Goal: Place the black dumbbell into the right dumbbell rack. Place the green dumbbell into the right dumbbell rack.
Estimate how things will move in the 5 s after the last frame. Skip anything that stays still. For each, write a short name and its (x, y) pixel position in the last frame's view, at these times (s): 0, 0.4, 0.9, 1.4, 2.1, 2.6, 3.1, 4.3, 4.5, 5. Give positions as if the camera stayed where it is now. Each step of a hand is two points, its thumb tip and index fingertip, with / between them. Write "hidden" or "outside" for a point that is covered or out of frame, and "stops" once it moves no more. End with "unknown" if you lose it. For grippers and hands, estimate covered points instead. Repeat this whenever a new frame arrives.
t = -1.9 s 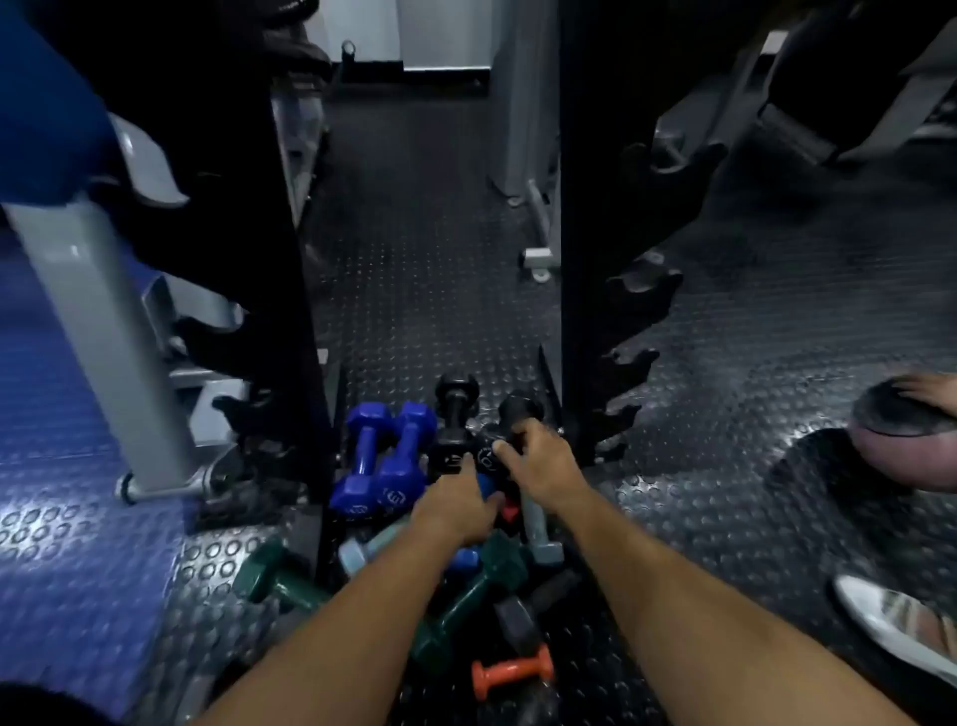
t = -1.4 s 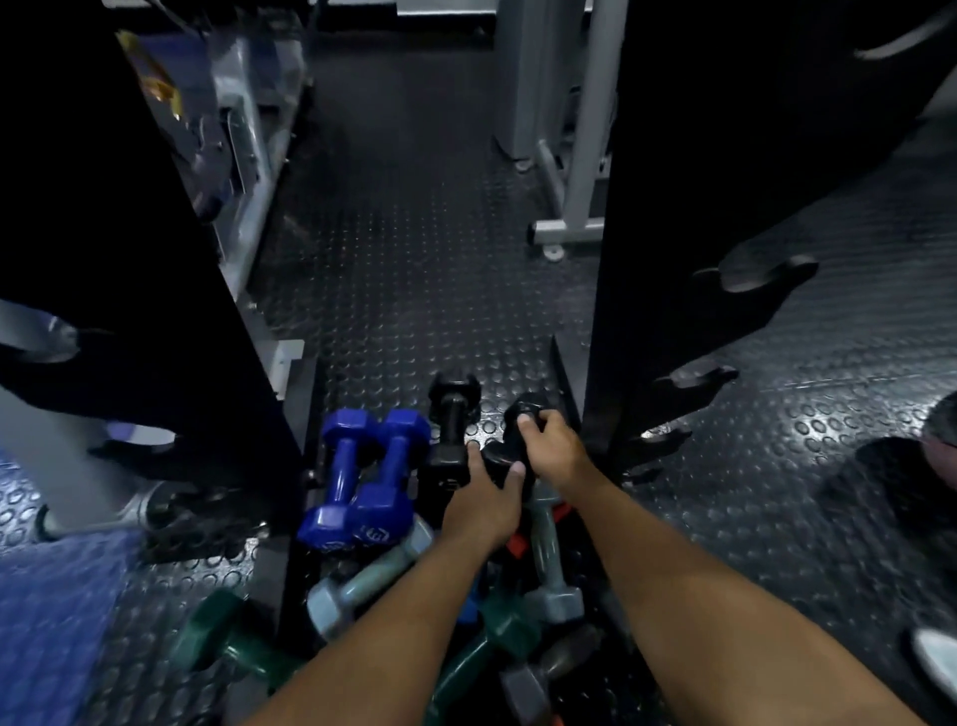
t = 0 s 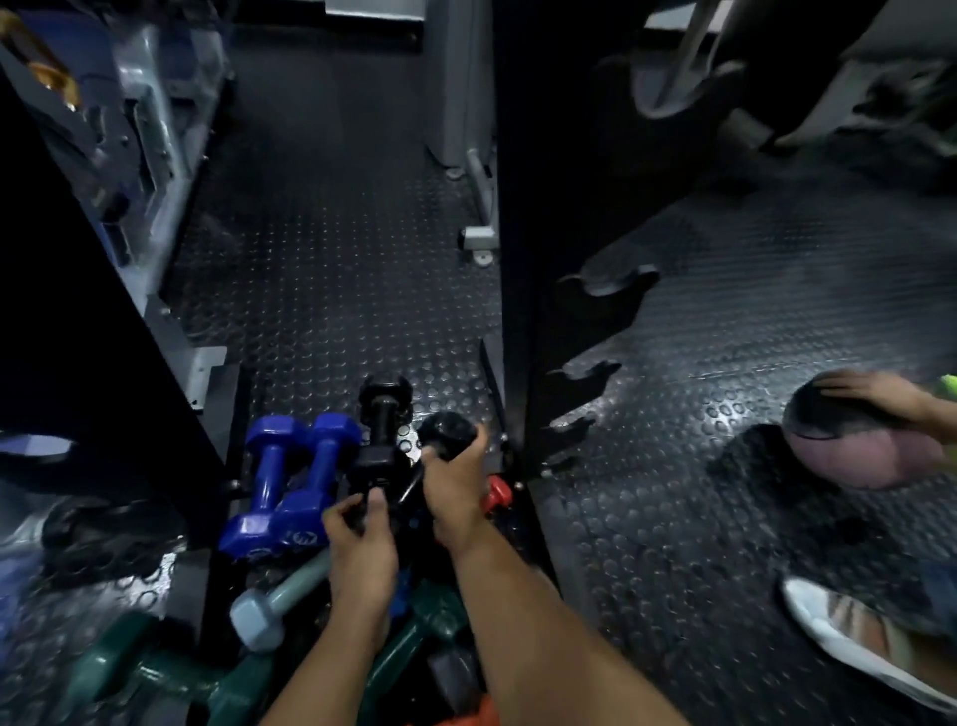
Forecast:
black dumbbell: (411, 479) (475, 533) (602, 520) (598, 432) (569, 432) (586, 447) (572, 471) stops
green dumbbell: (401, 651) (401, 651) (401, 651) (401, 651) (401, 651) (401, 651) (401, 651) (394, 667) (393, 639) (394, 614)
left hand: (376, 489)/(363, 498) (435, 541)/(399, 562) (576, 518)/(537, 530) (577, 458)/(567, 462) (567, 461)/(561, 472) (523, 488)/(492, 472) (407, 540)/(363, 506) outside/(324, 682) (379, 689)/(335, 647) (349, 649)/(328, 608)
right hand: (432, 452)/(481, 422) (490, 506)/(549, 483) (634, 485)/(659, 463) (616, 392)/(628, 369) (588, 396)/(569, 392) (589, 446)/(605, 441) (495, 500)/(507, 475) (412, 628)/(429, 598) (413, 621)/(437, 572) (428, 621)/(446, 576)

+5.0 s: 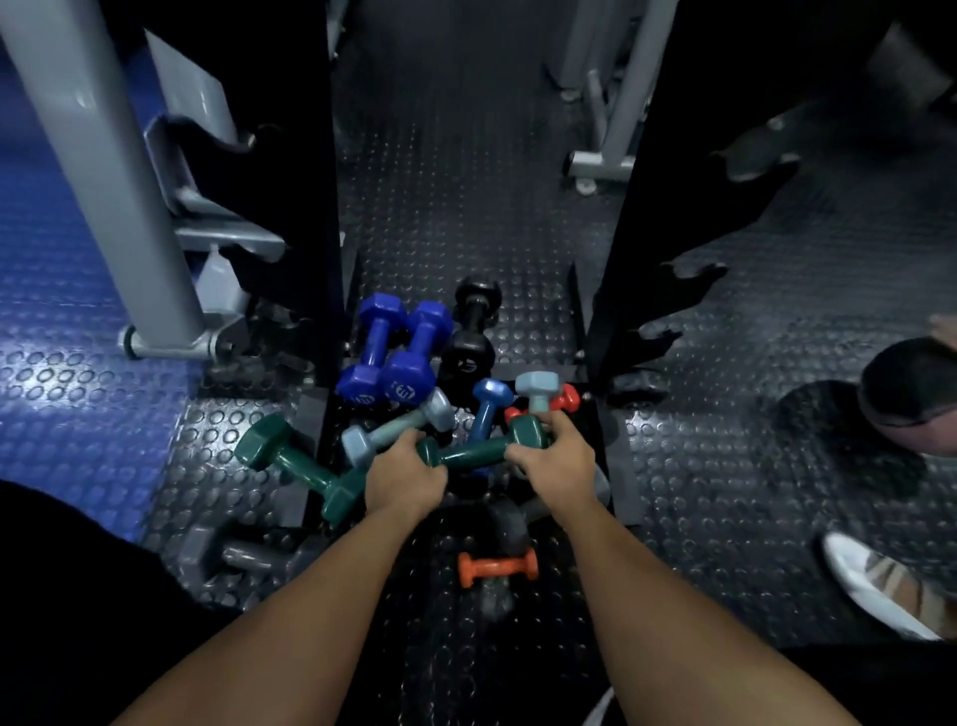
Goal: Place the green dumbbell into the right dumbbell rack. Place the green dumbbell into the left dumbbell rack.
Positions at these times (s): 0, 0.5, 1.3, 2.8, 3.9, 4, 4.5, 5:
green dumbbell: (476, 452) (564, 385) (701, 330) (669, 325) (672, 333) stops
left hand: (441, 465)/(426, 435) (536, 390)/(510, 386) (684, 358)/(657, 364) (646, 309)/(663, 342) (543, 408)/(533, 400) (509, 424)/(500, 414) (393, 434)/(382, 416) (408, 402)/(394, 384)
right hand: (508, 454)/(526, 428) (617, 378)/(654, 355) (754, 288)/(789, 256) (670, 248)/(657, 254) (698, 352)/(718, 363) (657, 385)/(681, 388) (476, 401)/(489, 388) (461, 365)/(472, 352)

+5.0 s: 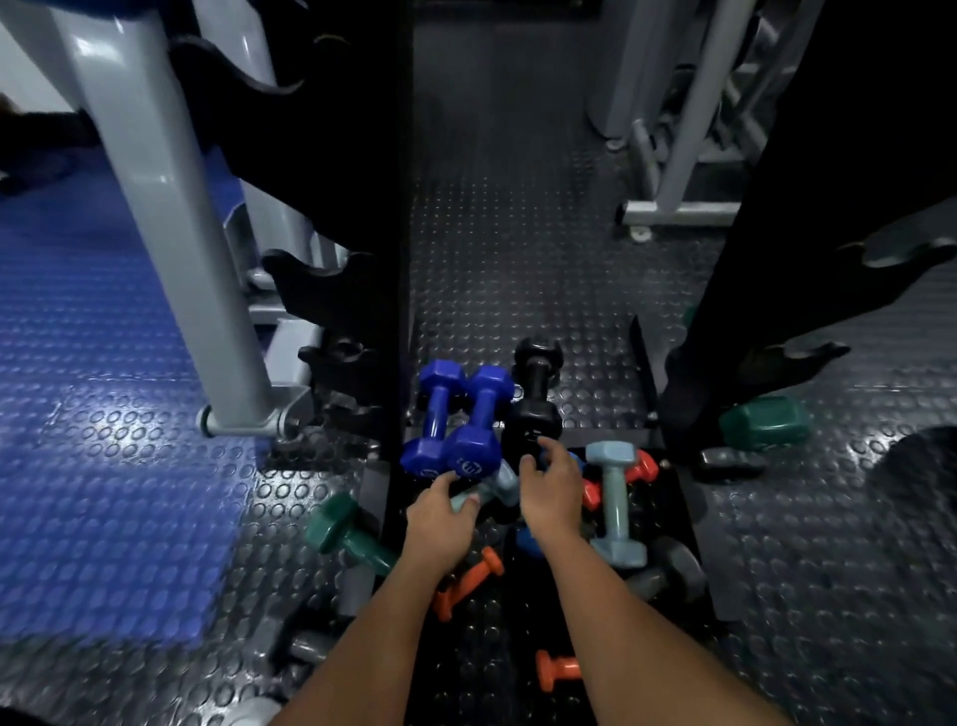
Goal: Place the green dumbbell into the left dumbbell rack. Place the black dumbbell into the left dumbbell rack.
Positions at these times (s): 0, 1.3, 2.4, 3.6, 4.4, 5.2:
green dumbbell: (363, 546) (370, 553) (317, 484) (333, 324) stops
left hand: (475, 494)/(459, 471) (346, 547)/(310, 518) (286, 460)/(263, 447) (309, 252)/(310, 246) (271, 349)/(266, 308) (517, 425)/(498, 407)
right hand: (529, 453)/(538, 436) (447, 603)/(407, 566) (385, 544)/(357, 485) (336, 387)/(365, 342) (478, 472)/(494, 424) (539, 499)/(556, 460)

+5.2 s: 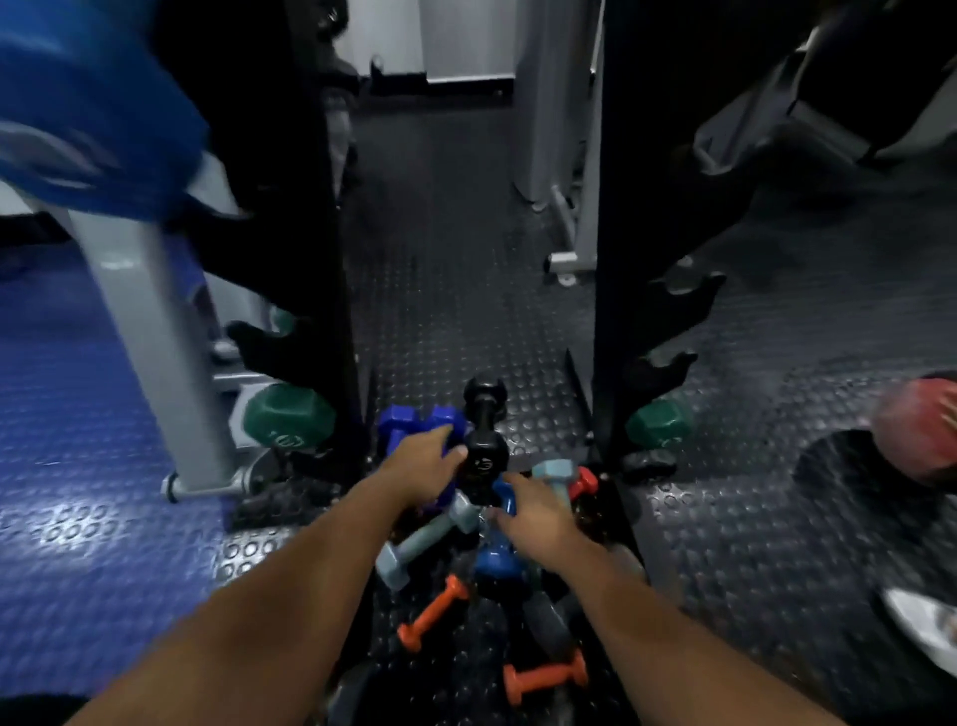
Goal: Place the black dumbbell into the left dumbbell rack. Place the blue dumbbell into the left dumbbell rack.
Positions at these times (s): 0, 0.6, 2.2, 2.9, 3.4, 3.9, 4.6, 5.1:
black dumbbell: (483, 428) (492, 414) (371, 568) (291, 463) (307, 462) (320, 467) (325, 489) (325, 489)
left hand: (461, 447)/(447, 436) (471, 403)/(459, 395) (347, 513)/(338, 529) (278, 400)/(275, 415) (296, 405)/(296, 399) (306, 395)/(318, 425) (297, 476)/(294, 478) (377, 533)/(363, 520)
right hand: (488, 510)/(501, 478) (484, 467)/(480, 426) (411, 624)/(411, 603) (314, 538)/(293, 493) (303, 529)/(311, 479) (325, 532)/(339, 501) (370, 530)/(382, 495) (468, 550)/(479, 522)

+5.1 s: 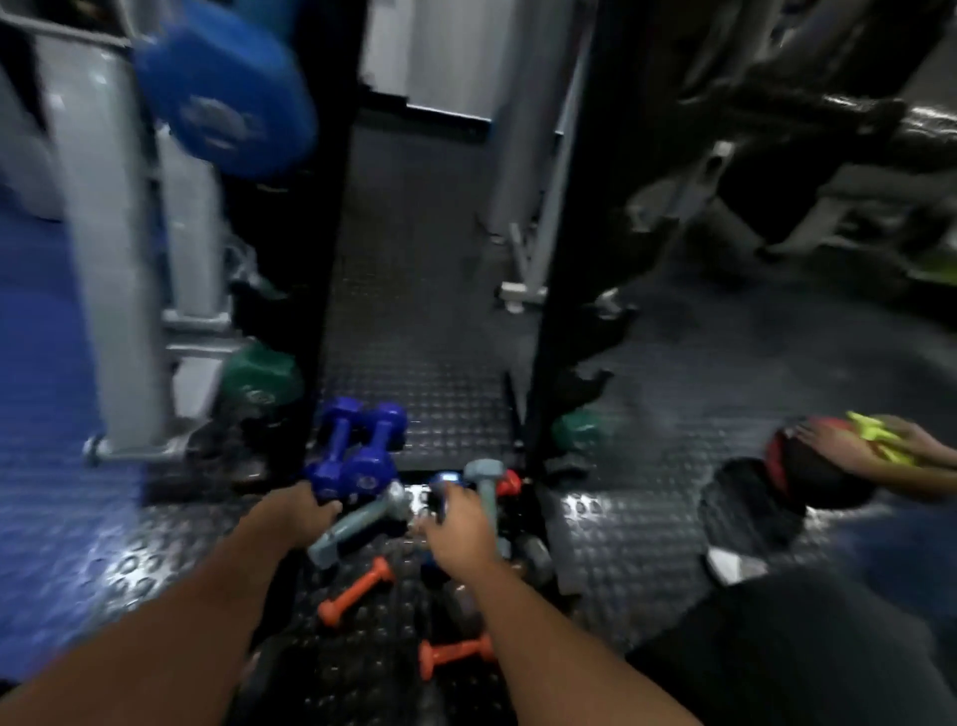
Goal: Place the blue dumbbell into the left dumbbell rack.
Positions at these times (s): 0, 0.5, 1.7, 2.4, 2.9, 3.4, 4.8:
royal blue dumbbell: (377, 448) (377, 448) (405, 438) (416, 447) (453, 475) (419, 503) (264, 397)
left hand: (336, 499)/(321, 487) (412, 484)/(389, 479) (406, 442)/(402, 470) (401, 460)/(404, 474) (440, 477)/(417, 495) (397, 511)/(374, 507) (232, 357)/(226, 339)
right hand: (422, 521)/(433, 500) (468, 510)/(482, 488) (427, 435)/(432, 425) (436, 425)/(456, 410) (479, 465)/(495, 459) (467, 472)/(459, 481) (282, 467)/(303, 424)

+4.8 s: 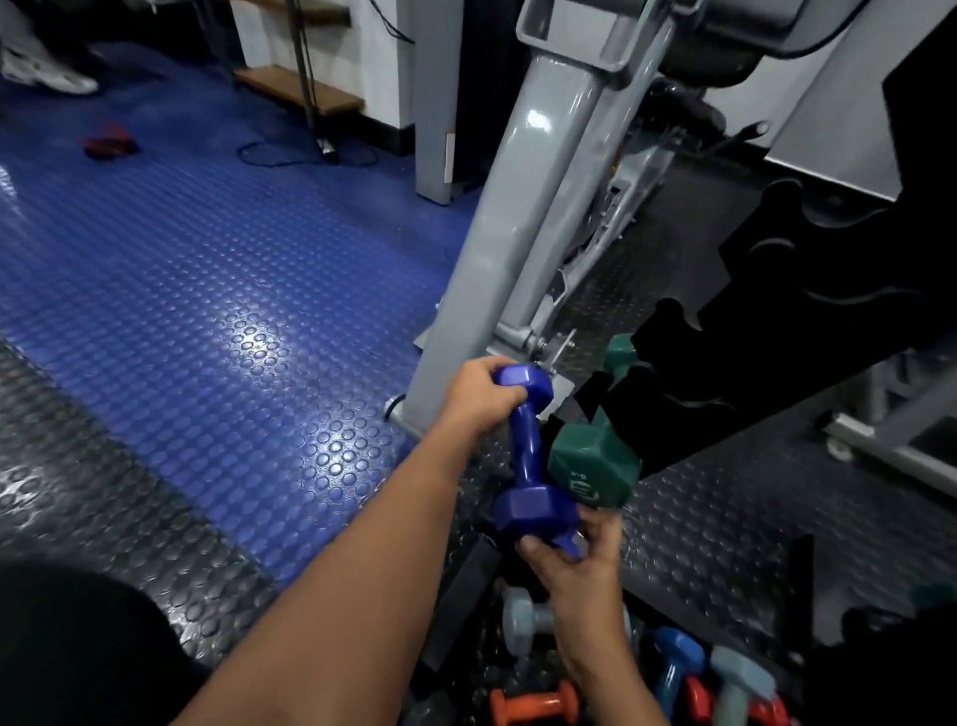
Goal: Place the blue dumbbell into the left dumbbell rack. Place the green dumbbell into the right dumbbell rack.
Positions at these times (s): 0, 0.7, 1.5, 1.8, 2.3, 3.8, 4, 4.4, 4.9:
royal blue dumbbell: (528, 449) (540, 440) (552, 465) (552, 460) (522, 477) stops
left hand: (519, 397)/(518, 373) (539, 400)/(534, 365) (557, 413)/(566, 391) (559, 426)/(564, 399) (493, 441)/(496, 415) outside outside outside outside
right hand: (524, 547)/(565, 512) (523, 521)/(568, 496) (546, 531)/(563, 496) (542, 534)/(543, 493) (590, 607)/(593, 552) outside outside outside outside

